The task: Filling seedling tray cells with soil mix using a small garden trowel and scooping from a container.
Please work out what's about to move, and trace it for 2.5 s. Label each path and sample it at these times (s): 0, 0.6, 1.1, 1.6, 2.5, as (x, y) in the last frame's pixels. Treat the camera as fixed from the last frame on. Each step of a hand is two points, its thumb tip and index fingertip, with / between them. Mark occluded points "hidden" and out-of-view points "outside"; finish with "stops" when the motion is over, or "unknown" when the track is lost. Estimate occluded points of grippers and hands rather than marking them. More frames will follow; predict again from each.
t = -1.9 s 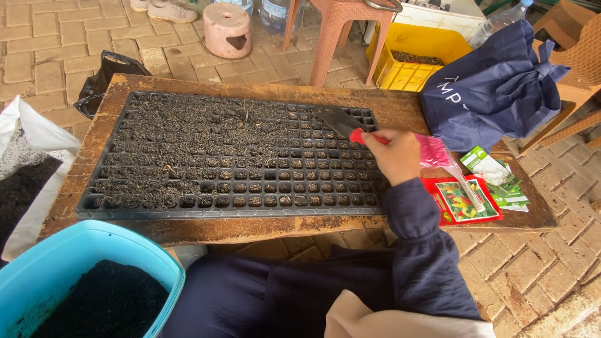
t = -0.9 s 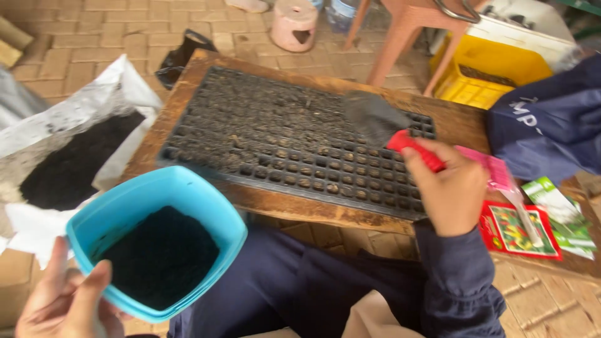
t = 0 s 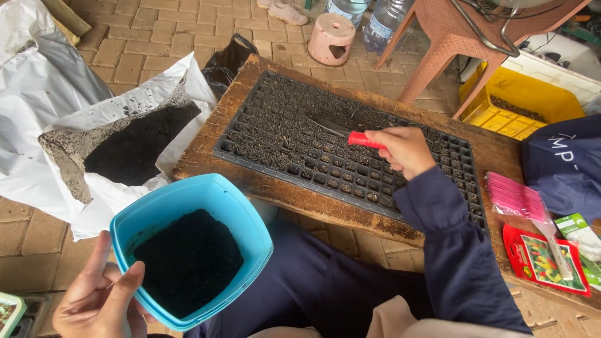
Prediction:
garden trowel with red handle: (347, 135) (353, 149) (361, 134) (348, 153) (371, 140)
blue plastic soil container: (191, 249) (190, 247) (187, 247) (203, 236) (206, 231)
left hand: (138, 270)/(113, 237) (139, 268)/(115, 238) (136, 270)/(113, 235) (157, 254)/(128, 221) (161, 246)/(137, 213)
right hand: (373, 133)/(375, 138) (379, 152)/(377, 159) (383, 138)/(383, 142) (368, 163)/(365, 156) (392, 148)/(391, 146)

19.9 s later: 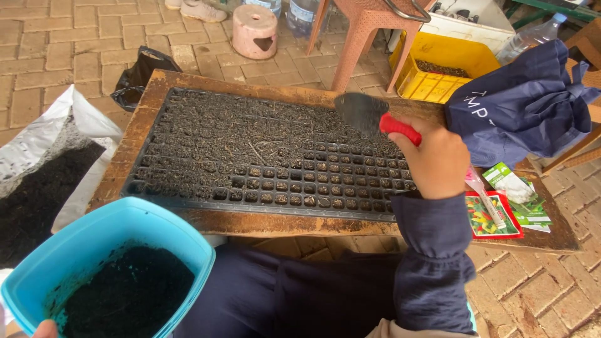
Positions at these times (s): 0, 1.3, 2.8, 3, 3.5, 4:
garden trowel with red handle: (377, 120) (337, 144) (330, 169) (339, 149) (318, 154) (303, 118)
blue plastic soil container: (111, 274) (117, 271) (117, 273) (118, 273) (124, 276) (130, 278)
left hand: (22, 299)/(7, 283) (45, 312)/(22, 293) (47, 319)/(7, 305) (48, 318)/(9, 302) unknown
right hand: (390, 135)/(402, 121) (352, 163)/(362, 149) (353, 188)/(359, 173) (356, 172)/(364, 160) (340, 171)/(345, 158) (310, 137)/(319, 125)

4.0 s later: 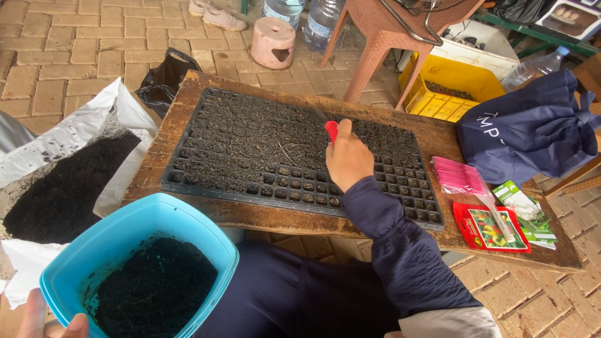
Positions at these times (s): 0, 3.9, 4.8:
garden trowel with red handle: (329, 125) (237, 247) (231, 238)
blue plastic soil container: (141, 270) hidden (183, 244)
right hand: (334, 143)/(344, 132) (252, 246)/(253, 238) (262, 222)/(264, 234)

